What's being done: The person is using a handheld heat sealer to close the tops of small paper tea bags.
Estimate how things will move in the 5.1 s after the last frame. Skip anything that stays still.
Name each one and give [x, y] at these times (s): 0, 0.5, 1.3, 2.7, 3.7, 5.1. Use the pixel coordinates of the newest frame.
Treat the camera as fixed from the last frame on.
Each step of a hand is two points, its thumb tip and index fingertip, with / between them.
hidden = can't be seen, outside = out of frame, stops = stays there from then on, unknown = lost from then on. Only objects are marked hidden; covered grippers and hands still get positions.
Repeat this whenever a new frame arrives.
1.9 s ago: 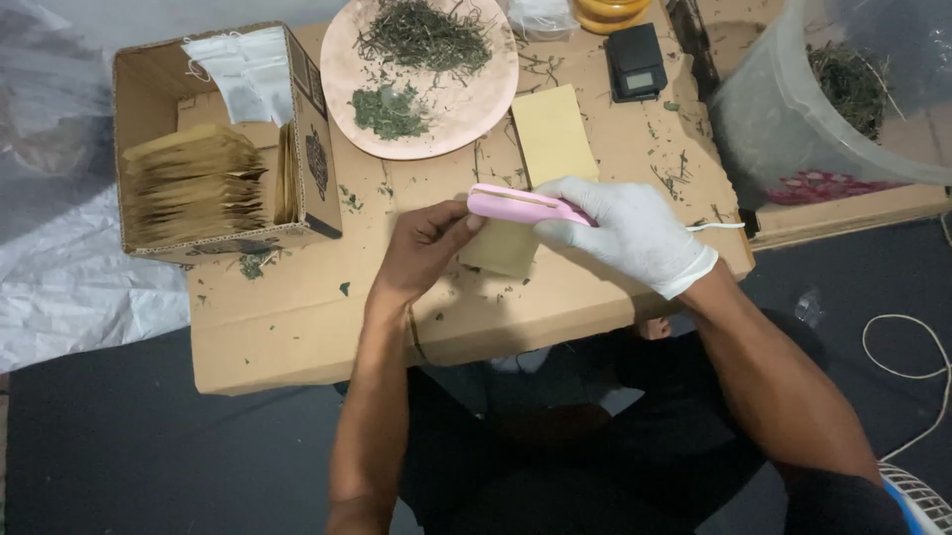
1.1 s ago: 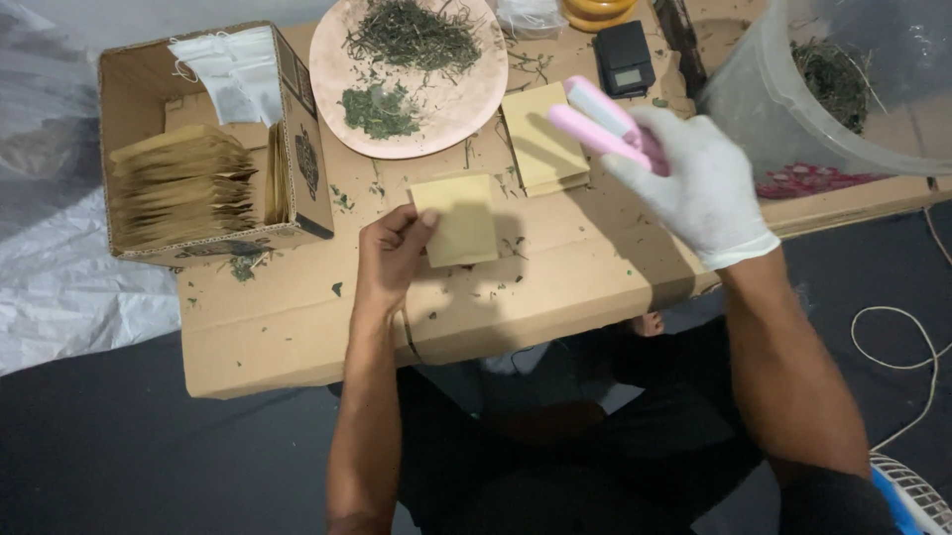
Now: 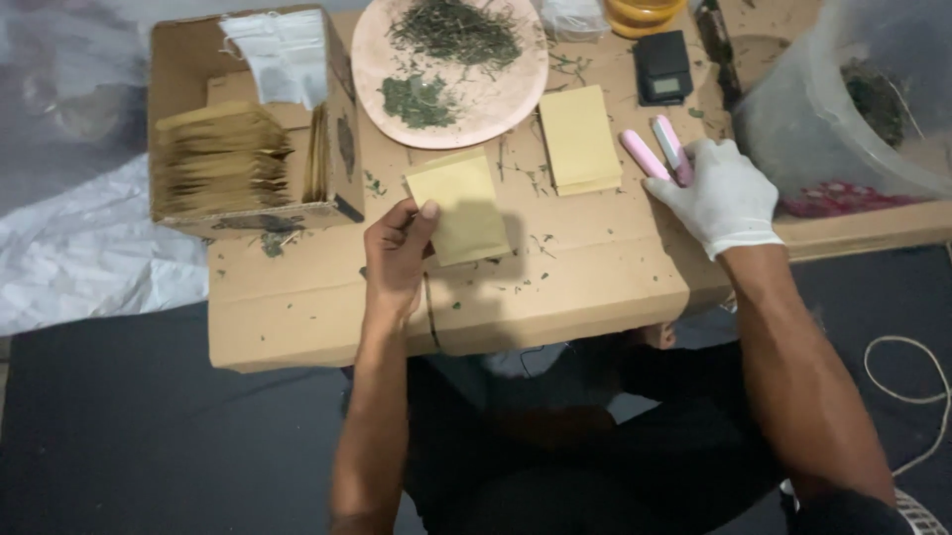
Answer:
brown paper pouch: [458, 208] [472, 194] [228, 115] [315, 140] hidden hidden
left hand: [429, 211]/[438, 211] [442, 194]/[454, 209] [205, 108]/[185, 80] [300, 135]/[299, 132] [368, 117]/[290, 112] [321, 110]/[288, 124]
right hand: [646, 184]/[685, 169] [603, 187]/[604, 157] [530, 246]/[523, 223] stops

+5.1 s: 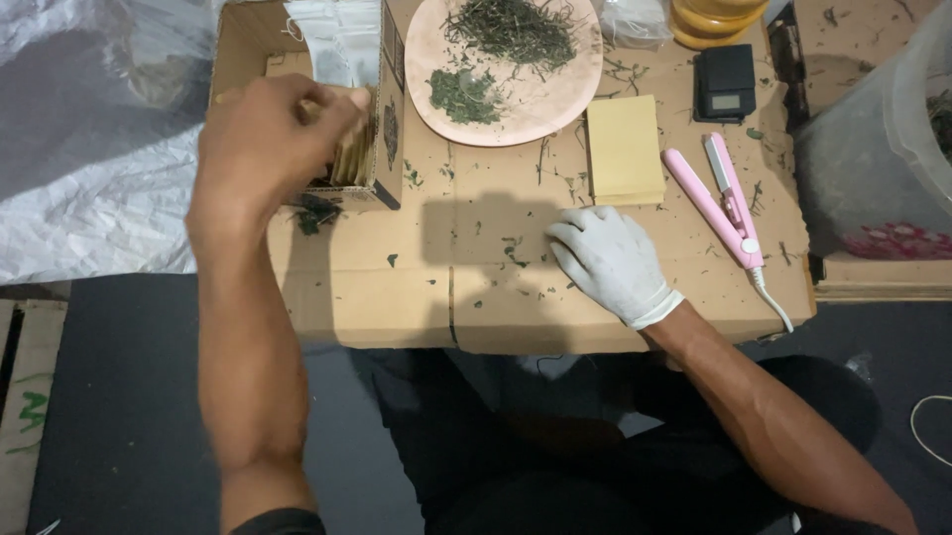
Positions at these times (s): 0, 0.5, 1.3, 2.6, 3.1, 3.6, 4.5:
white tea bag: hidden hidden [350, 39] [346, 39] [341, 5] [448, 40] [583, 182]
left hand: [361, 103]/[331, 114] [274, 63]/[266, 65] [355, 74]/[336, 75] [309, 30]/[306, 29] outside [422, 76]/[425, 68] [597, 206]/[575, 208]
right hand: [557, 247]/[553, 229] [557, 245]/[552, 229] [553, 245]/[548, 228] [557, 244]/[552, 228] [557, 243]/[553, 228] [565, 227]/[559, 212] [575, 203]/[580, 203]

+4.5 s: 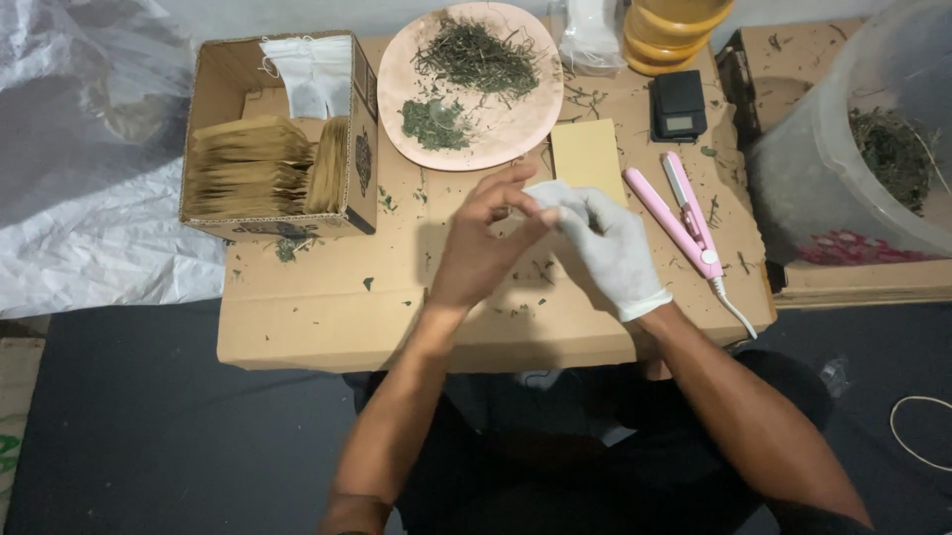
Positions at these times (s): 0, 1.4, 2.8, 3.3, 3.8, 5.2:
pink handheld heat sealer: [683, 220] [659, 210] [595, 223] [582, 225] [575, 224] [565, 221]
white tea bag: [550, 198] [519, 196] [549, 223] [549, 238] stops
left hand: [562, 218]/[543, 222] [517, 210]/[497, 153] [538, 237]/[531, 191] [538, 238]/[536, 189] [539, 236]/[536, 188] [534, 233]/[525, 180]
right hand: [545, 217]/[549, 218] [656, 180]/[675, 158] [597, 250]/[596, 209] [577, 249]/[573, 218] [574, 245]/[570, 217] [574, 241]/[564, 206]

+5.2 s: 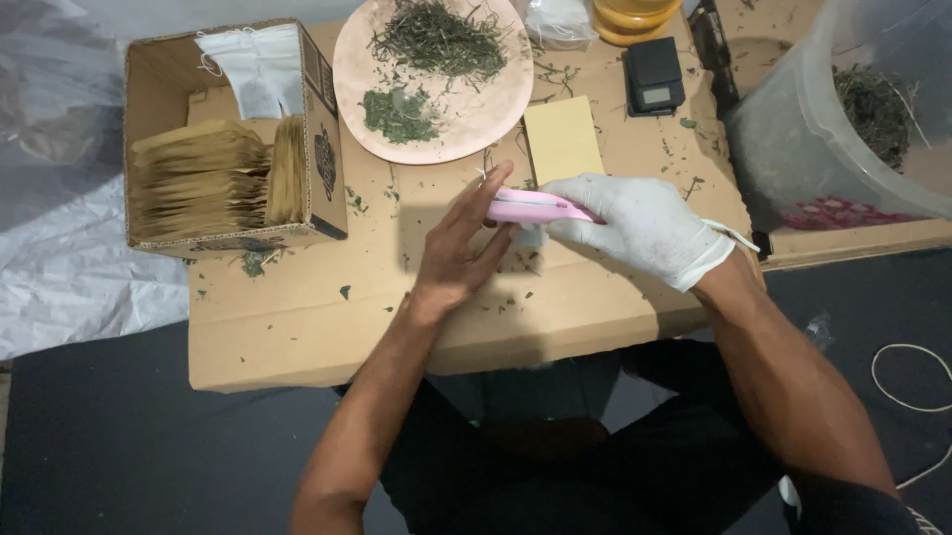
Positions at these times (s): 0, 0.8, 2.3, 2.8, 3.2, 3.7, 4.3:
pink handheld heat sealer: [547, 208] [544, 210] [542, 188] [542, 185] stops
white tea bag: [528, 232] [523, 231] [517, 201] [511, 208] stops
left hand: [516, 224]/[503, 170] [517, 232]/[499, 178] [505, 196]/[502, 180] [510, 200]/[503, 207] stops
right hand: [559, 230]/[546, 193] [557, 228]/[542, 192] [550, 210]/[542, 171] stops

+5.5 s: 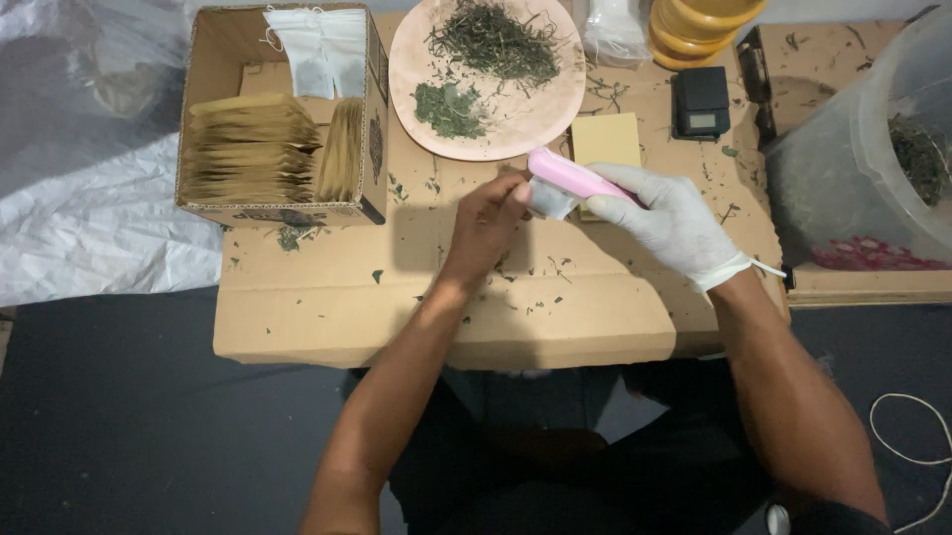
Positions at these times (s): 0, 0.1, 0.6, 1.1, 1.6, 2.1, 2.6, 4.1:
left hand: [528, 186]/[541, 195] [526, 184]/[541, 185] [542, 207]/[546, 186] [551, 214]/[545, 205] [558, 215]/[543, 189] [549, 207]/[536, 200] stops

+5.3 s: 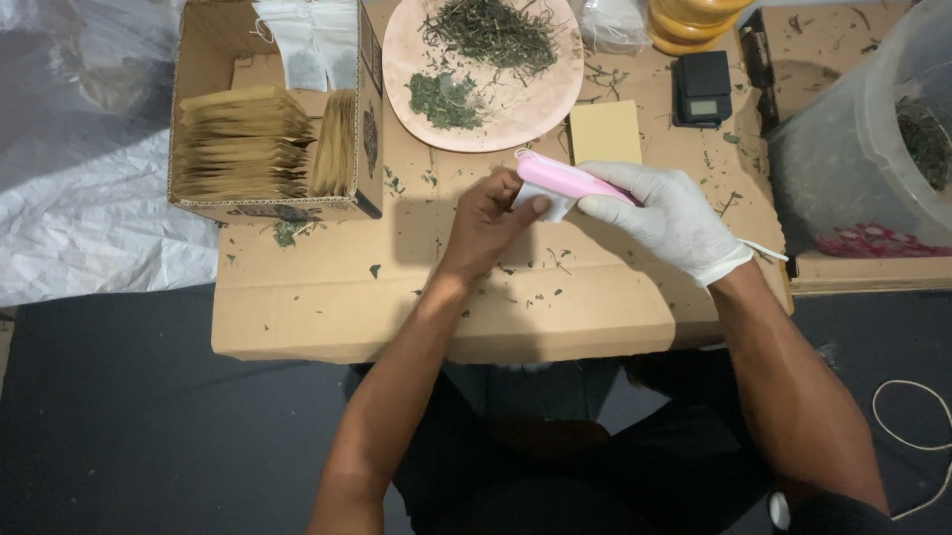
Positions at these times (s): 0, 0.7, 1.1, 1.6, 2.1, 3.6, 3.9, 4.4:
pink handheld heat sealer: [580, 181] [578, 183] [577, 184] [574, 186] [576, 184] [576, 183] [579, 184] [631, 159]
white tea bag: [544, 201] [545, 205] [545, 204] [549, 209] [549, 206] [551, 210] [552, 211] [534, 176]
left hand: [549, 202]/[538, 204] [545, 201]/[540, 209] [555, 201]/[545, 191] [548, 197]/[542, 201] [549, 199]/[543, 197] [542, 195]/[544, 207] [544, 196]/[544, 210] [523, 178]/[529, 183]
right hand: [585, 208]/[583, 170] [586, 212]/[582, 172] [584, 212]/[579, 173] [579, 210]/[573, 171] [581, 211]/[576, 173] [582, 210]/[577, 170] [583, 210]/[577, 172] [626, 195]/[638, 143]

